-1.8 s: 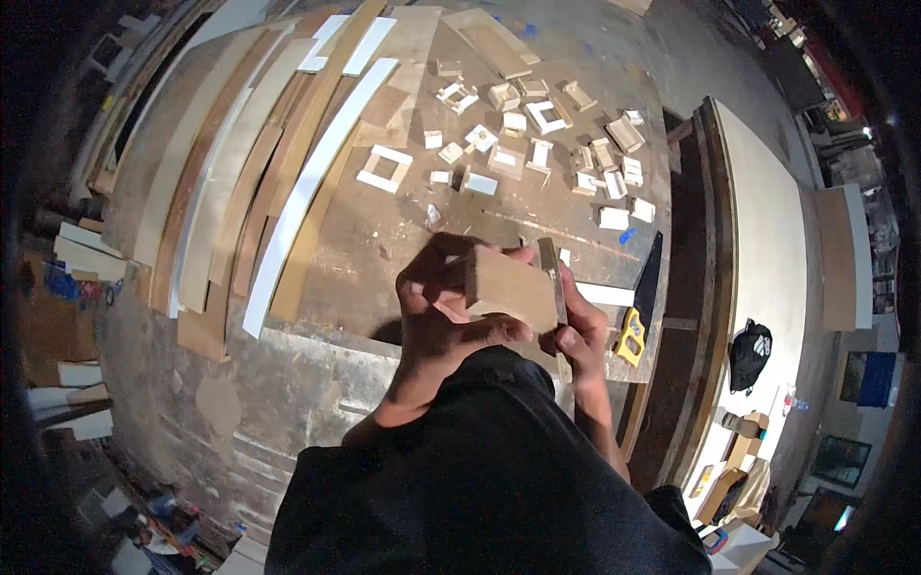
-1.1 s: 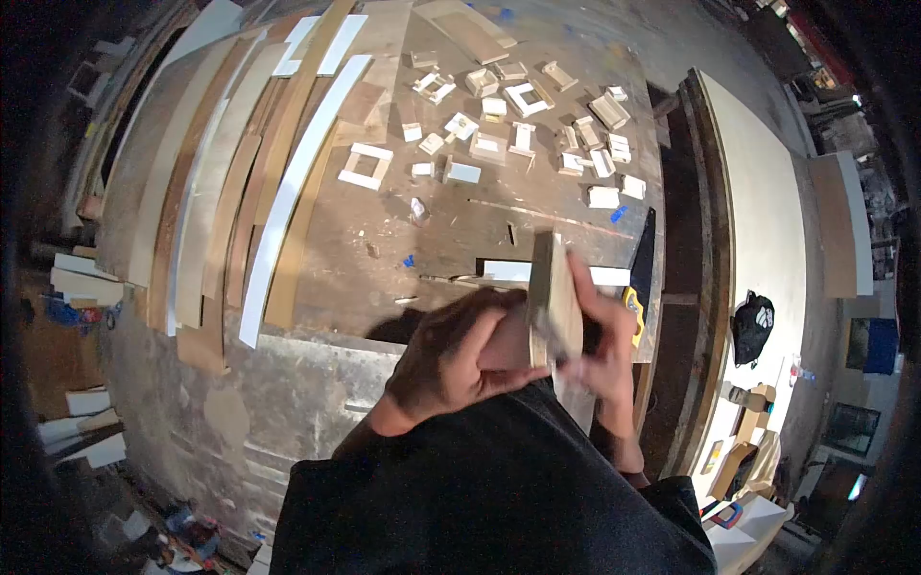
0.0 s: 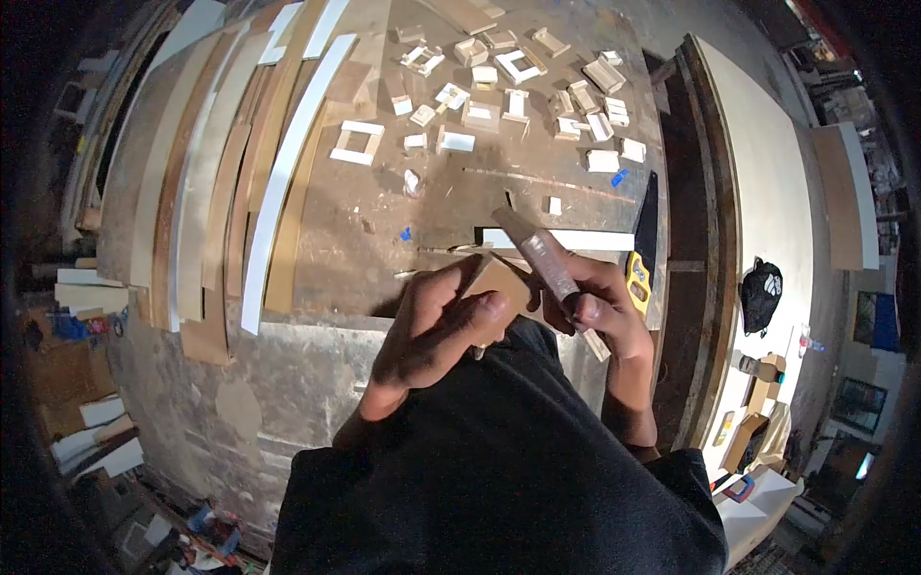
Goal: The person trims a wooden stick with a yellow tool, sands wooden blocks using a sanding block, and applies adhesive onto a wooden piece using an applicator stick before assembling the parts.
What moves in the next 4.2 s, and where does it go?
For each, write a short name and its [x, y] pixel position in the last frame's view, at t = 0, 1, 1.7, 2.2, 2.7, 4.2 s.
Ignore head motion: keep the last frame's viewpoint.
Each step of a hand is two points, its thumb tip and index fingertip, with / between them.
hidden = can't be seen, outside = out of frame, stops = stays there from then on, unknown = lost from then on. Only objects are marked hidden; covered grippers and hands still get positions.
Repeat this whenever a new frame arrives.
wooden block with white face: [497, 292] [476, 274] [435, 254] [452, 265] [431, 256] [392, 269]
flat wooden sanding block: [550, 276] [444, 266] [468, 187] [405, 198] [332, 188] [473, 266]
left hand: [493, 284]/[501, 287] [474, 264]/[476, 273] [432, 250]/[442, 247] [449, 255]/[464, 248] [450, 256]/[437, 248] [391, 262]/[395, 256]
right hand: [578, 309]/[535, 245] [546, 310]/[530, 240] [550, 295]/[530, 224] [533, 281]/[516, 224] [508, 278]/[498, 210] [499, 298]/[503, 266]

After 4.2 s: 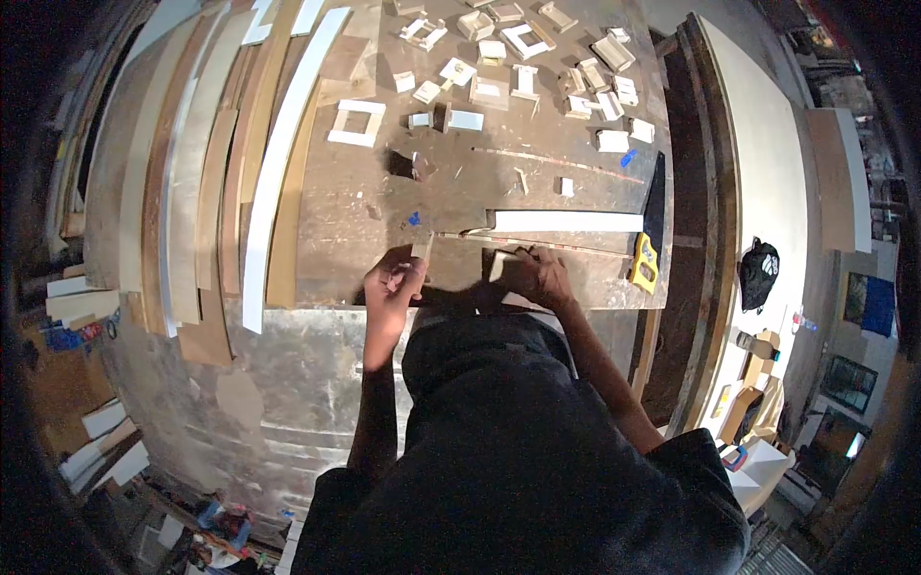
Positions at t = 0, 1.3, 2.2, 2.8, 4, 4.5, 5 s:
wooden block with white face: [419, 269] [378, 286] [531, 268] [643, 296] [710, 275] [704, 267] [697, 265]
small thin plywood piece: hidden hidden [572, 254] [667, 277] [719, 270] [710, 262] [708, 274]
left hand: [419, 263]/[420, 255] [401, 295]/[374, 266] [557, 290]/[543, 228] [650, 309]/[661, 255] [716, 300]/[712, 240] [714, 301]/[703, 231] [708, 309]/[693, 235]
right hand: [516, 285]/[521, 252] [430, 272]/[425, 258] [584, 285]/[594, 268] [665, 310]/[680, 279] [710, 305]/[724, 264] [704, 303]/[715, 254] [708, 313]/[709, 262]

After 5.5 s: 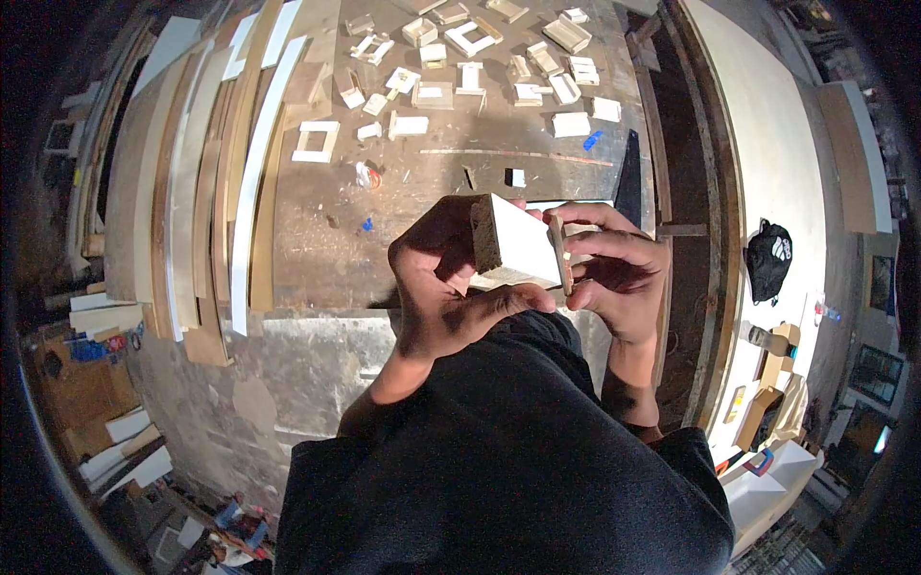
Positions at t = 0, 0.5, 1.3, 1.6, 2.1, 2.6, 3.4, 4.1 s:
wooden block with white face: [514, 243] [518, 252] [514, 245] [507, 238] [505, 233] [398, 243] [387, 269] [387, 269]
small thin plywood piece: [561, 254] [565, 265] [566, 261] [557, 255] [555, 253] [551, 229] [387, 244] [225, 230]
left hand: [550, 306]/[515, 204] [553, 318]/[520, 219] [557, 306]/[524, 216] [546, 293]/[512, 210] [542, 285]/[510, 211] [415, 249]/[396, 234] [368, 258]/[359, 227] [221, 232]/[227, 220]
right hand: [561, 304]/[565, 239] [565, 313]/[570, 239] [561, 304]/[570, 239] [559, 302]/[563, 235] [555, 291]/[561, 236] [596, 214]/[540, 216] [408, 212]/[379, 251] [307, 180]/[309, 194]

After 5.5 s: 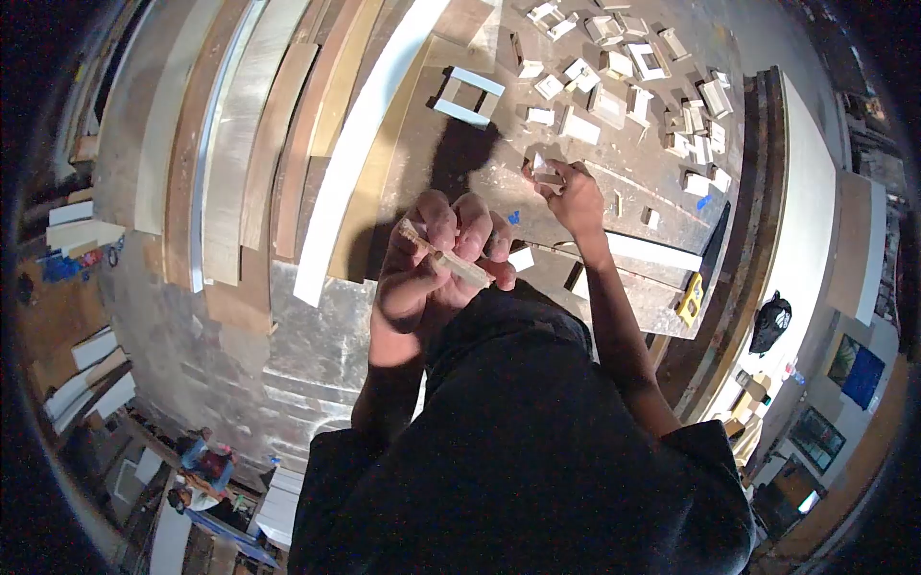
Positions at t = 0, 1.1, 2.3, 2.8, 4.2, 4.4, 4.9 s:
wooden block with white face: [521, 259] [521, 259] [521, 259] [516, 258] [596, 302] [596, 304] [589, 303]
small thin plywood piece: [449, 256] [482, 300] [532, 282] [580, 281] [635, 331] [635, 332] [631, 343]
left hand: [444, 295]/[432, 244] [479, 314]/[480, 276] [529, 292]/[534, 263] [522, 287]/[523, 251] [608, 373]/[631, 329] [608, 376]/[632, 333] [599, 379]/[621, 341]
right hand: [541, 190]/[552, 164] [554, 181]/[560, 167] [556, 306]/[559, 292] [583, 300]/[581, 294] [635, 357]/[640, 310] [633, 359]/[639, 311] [639, 358]/[643, 339]

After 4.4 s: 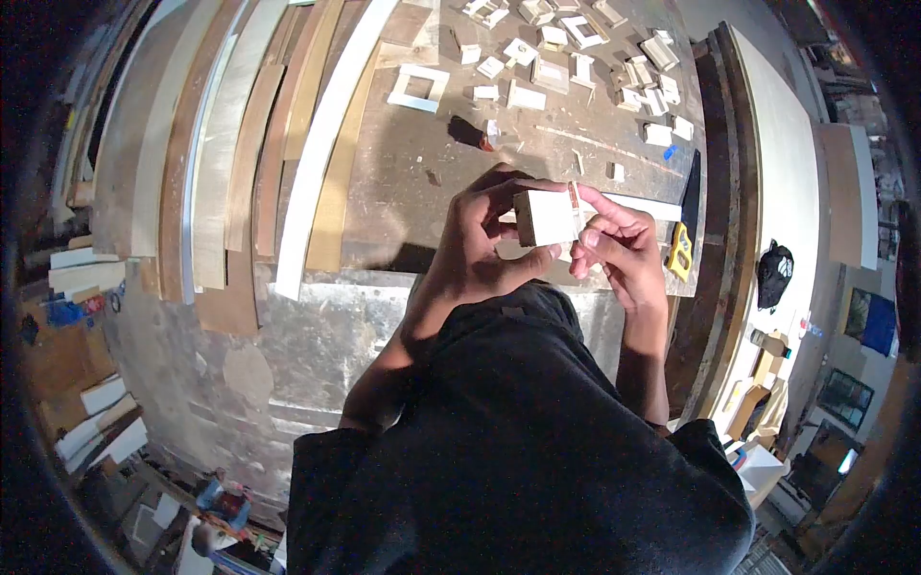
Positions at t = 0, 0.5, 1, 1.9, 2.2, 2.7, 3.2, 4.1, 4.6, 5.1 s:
wooden block with white face: [547, 218] [537, 223] [544, 256] [548, 233] [540, 220] [527, 215] [500, 195] [414, 211] hidden hidden
small thin plywood piece: [577, 210] [577, 225] [599, 279] [595, 250] [592, 239] [586, 230] [563, 213] [527, 183] [471, 183] [399, 162]
left hand: [551, 250]/[561, 193] [542, 255]/[551, 204] [547, 291]/[570, 237] [556, 271]/[578, 214] [551, 266]/[569, 203] [544, 263]/[551, 196] [530, 247]/[532, 182] [416, 210]/[409, 185] [472, 194]/[473, 180] [402, 165]/[406, 152]
right hand: [583, 238]/[576, 190] [592, 239]/[590, 217] [612, 257]/[598, 246] [602, 225]/[593, 209] [596, 214]/[590, 199] [590, 209]/[580, 194] [572, 193]/[566, 187] [533, 204]/[513, 208] [496, 200]/[474, 199] [505, 131]/[529, 123]

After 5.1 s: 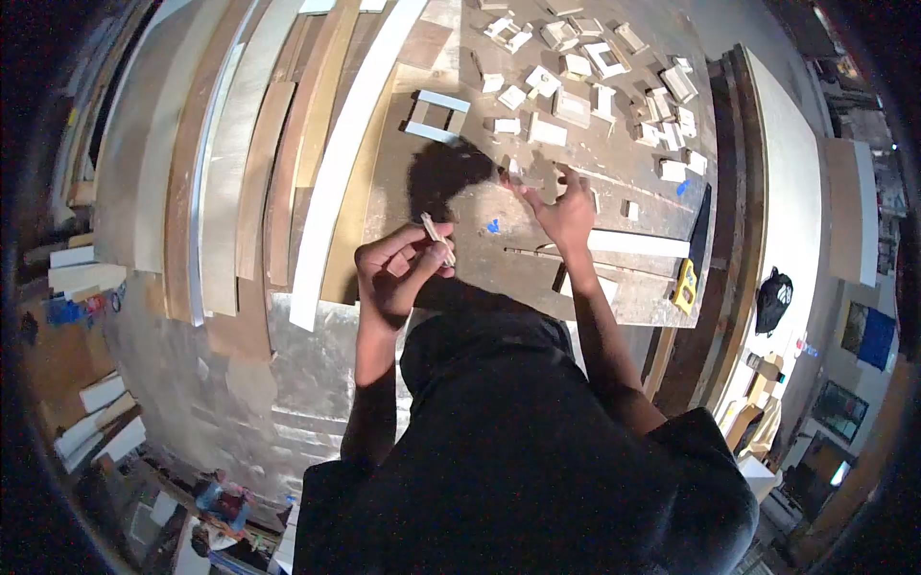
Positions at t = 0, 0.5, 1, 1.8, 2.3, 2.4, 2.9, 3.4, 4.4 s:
small thin plywood piece: [437, 241] [478, 271] [492, 245] [550, 322] [553, 329] [551, 329] [562, 357] [555, 343] [546, 301]
glue-coated applicator stick: [527, 181] [533, 179] [595, 199] [630, 318] [629, 321] [632, 324] [615, 326] [615, 322] [627, 294]
left hand: [441, 247]/[444, 230] [487, 283]/[482, 269] [493, 265]/[483, 229] [536, 336]/[550, 312] [529, 342]/[556, 309] [528, 343]/[554, 312] [545, 355]/[568, 329] [537, 345]/[557, 321] [542, 317]/[536, 297]
right hand: [534, 187]/[556, 177] [536, 176]/[547, 184] [634, 206]/[616, 216] [663, 343]/[675, 327] [661, 344]/[676, 345] [662, 346]/[675, 348] [656, 334]/[668, 336] [667, 339]/[665, 323] [647, 319]/[653, 303]

